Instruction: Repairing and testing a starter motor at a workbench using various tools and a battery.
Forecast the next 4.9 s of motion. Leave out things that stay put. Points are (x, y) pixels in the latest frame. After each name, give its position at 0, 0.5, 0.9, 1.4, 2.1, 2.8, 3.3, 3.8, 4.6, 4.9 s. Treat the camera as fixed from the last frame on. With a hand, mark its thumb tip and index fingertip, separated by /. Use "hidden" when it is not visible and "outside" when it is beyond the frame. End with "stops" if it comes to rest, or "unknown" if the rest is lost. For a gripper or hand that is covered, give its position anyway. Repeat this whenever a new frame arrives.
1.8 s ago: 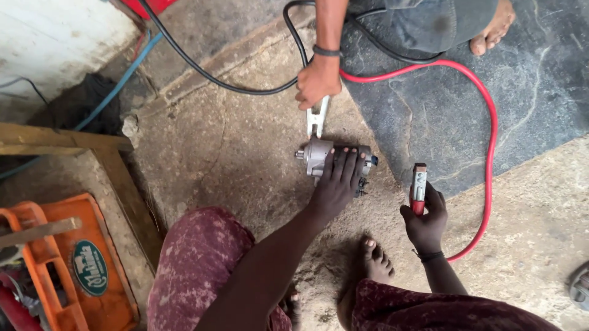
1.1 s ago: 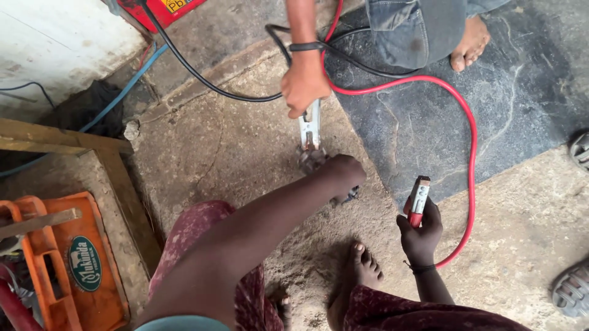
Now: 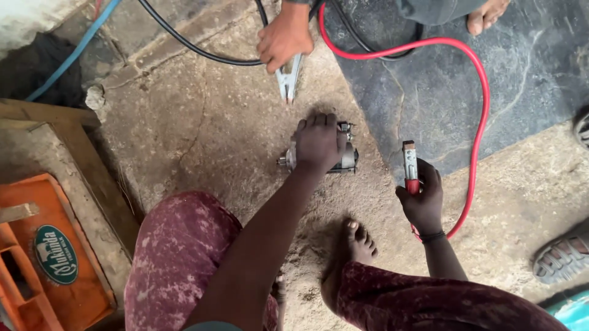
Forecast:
metal starter motor: (320, 151) (319, 153) (314, 151) (318, 152) (319, 150) (322, 153) (315, 151) stops
red jumper cable with clamp: (411, 170) (407, 163) (377, 151) (370, 144) (367, 144) (366, 147) (369, 145) (374, 138) stops
left hand: (340, 130)/(331, 116) (337, 123)/(329, 124) (329, 120)/(321, 128) (328, 121)/(325, 133) (330, 121)/(331, 137) (336, 121)/(335, 137) (330, 113)/(328, 124) (327, 123)/(321, 124) stops
right hand: (400, 187)/(414, 159) (403, 178)/(412, 150) (378, 163)/(384, 132) (378, 158)/(376, 125) (374, 156)/(372, 123) (377, 158)/(375, 124) (374, 159)/(374, 125) (376, 158)/(373, 123) stops

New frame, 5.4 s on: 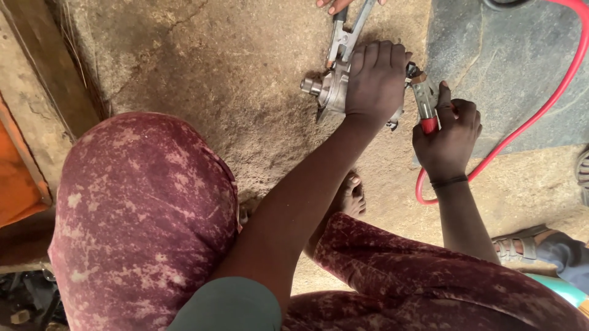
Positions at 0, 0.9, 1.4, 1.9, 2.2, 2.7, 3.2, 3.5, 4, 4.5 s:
red jumper cable with clamp: (426, 105) (427, 104) (442, 102) (425, 106) (427, 107) (431, 99) (428, 100) (425, 99) (449, 126) (473, 86)
left hand: (406, 54)/(392, 55) (408, 54)/(393, 54) (408, 55)/(393, 56) (408, 56)/(393, 56) (406, 56)/(393, 56) (407, 51)/(392, 50) (407, 51)/(394, 51) (405, 49)/(393, 48) (395, 66)/(392, 49) (402, 81)/(397, 48)
right hand: (424, 126)/(445, 88) (425, 124)/(444, 87) (437, 123)/(459, 85) (424, 126)/(443, 89) (424, 124)/(445, 87) (431, 120)/(450, 82) (426, 120)/(445, 82) (426, 119)/(442, 82) (426, 141)/(452, 127) (446, 93)/(490, 83)

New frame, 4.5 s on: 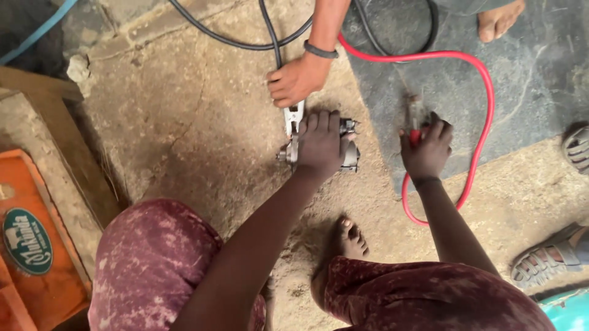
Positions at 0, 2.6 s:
metal starter motor: (320, 149) (300, 155)
red jumper cable with clamp: (415, 122) (373, 89)
left hand: (347, 136)/(335, 114) (306, 174)/(299, 143)
right hand: (399, 133)/(431, 115) (324, 283)/(331, 253)

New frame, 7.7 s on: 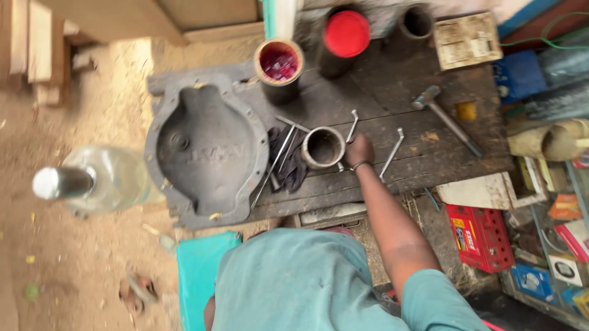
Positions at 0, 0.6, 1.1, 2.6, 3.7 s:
metal starter motor: hidden hidden (211, 255) (365, 137) (349, 132)
left hand: (228, 314)/(222, 321) (210, 272)/(208, 279) (218, 264)/(205, 262) (372, 136)/(355, 124) (347, 140)/(332, 120)
right hand: (343, 140)/(350, 143) (356, 138)/(359, 128) (379, 228)/(384, 223) (380, 293)/(377, 292) (389, 222)/(386, 224)

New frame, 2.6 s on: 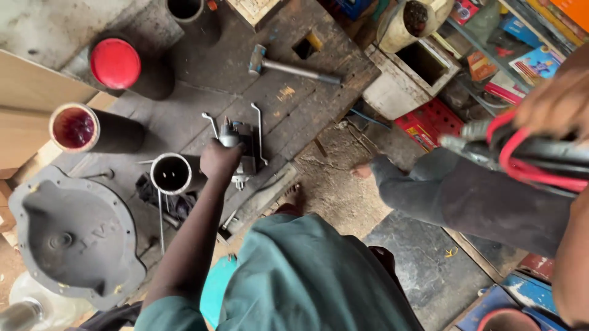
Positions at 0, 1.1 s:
metal starter motor: (237, 152) (219, 159)
left hand: (242, 147)/(221, 147) (222, 168)/(196, 161)
right hand: (370, 248)/(368, 248) (338, 182)/(338, 184)

